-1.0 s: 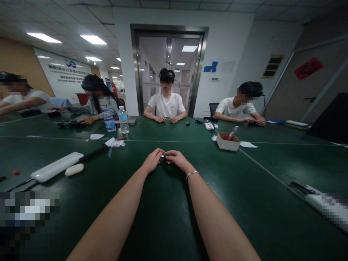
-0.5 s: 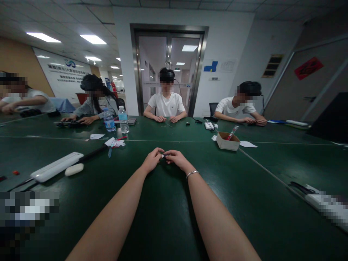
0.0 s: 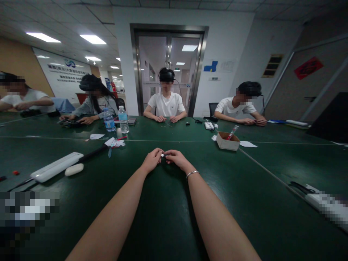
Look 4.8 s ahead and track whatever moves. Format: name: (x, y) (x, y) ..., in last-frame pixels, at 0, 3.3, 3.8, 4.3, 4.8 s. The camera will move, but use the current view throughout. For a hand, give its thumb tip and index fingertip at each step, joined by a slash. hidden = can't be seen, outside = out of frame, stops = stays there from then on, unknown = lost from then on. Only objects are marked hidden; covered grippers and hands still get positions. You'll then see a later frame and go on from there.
small white wipe: (162, 155) (161, 153) (156, 149) (160, 153) (162, 154)

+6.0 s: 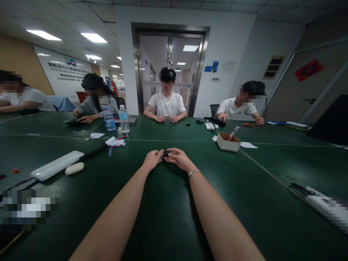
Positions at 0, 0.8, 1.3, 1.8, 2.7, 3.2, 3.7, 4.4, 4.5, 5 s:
left hand: (164, 150)/(162, 158) (164, 150)/(162, 160) (165, 155)/(163, 153) stops

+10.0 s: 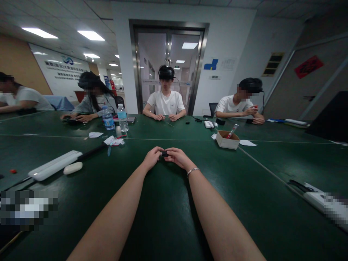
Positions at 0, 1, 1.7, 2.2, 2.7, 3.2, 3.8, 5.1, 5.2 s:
small black earbud case: (164, 154) (164, 155) (164, 154) (164, 154) (164, 154) (164, 153) hidden (228, 192) (222, 190)
left hand: (160, 152)/(163, 151) (160, 150)/(163, 152) (161, 152)/(164, 151) (160, 151)/(163, 151) (160, 151)/(164, 151) (163, 150)/(162, 150) (157, 170)/(154, 169) unknown
right hand: (167, 153)/(166, 150) (166, 153)/(166, 151) (167, 153)/(166, 150) (167, 152)/(166, 151) (167, 153)/(166, 151) (164, 156)/(165, 152) (173, 153)/(170, 151) (233, 195)/(226, 192) (226, 192)/(220, 188)

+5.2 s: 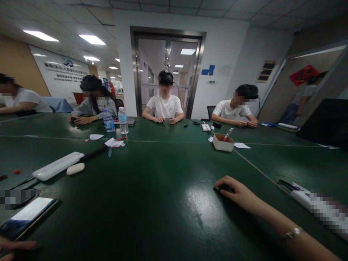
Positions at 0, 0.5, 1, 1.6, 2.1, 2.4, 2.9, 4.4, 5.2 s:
small black earbud case: (217, 188) (172, 154) (171, 155) (172, 156) (169, 155) (168, 155) (166, 155) (164, 157) (163, 158)
right hand: (221, 190)/(215, 187) (173, 160)/(169, 153) (171, 152)/(170, 152) (175, 147)/(170, 152) (169, 158)/(166, 153) (164, 159)/(165, 155) (165, 159)/(165, 155) (162, 161)/(162, 159) (162, 161)/(160, 158)

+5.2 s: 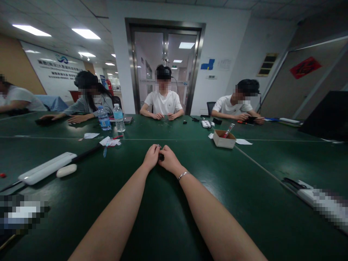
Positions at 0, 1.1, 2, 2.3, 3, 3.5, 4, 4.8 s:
small black earbud case: (161, 157) (163, 154) stops
right hand: (159, 160)/(157, 157) (158, 157)/(161, 155) (159, 156)/(160, 152) (163, 152)/(162, 148) (166, 151)/(165, 148) (166, 151)/(166, 148) (166, 151)/(165, 148) (164, 154)/(164, 149)

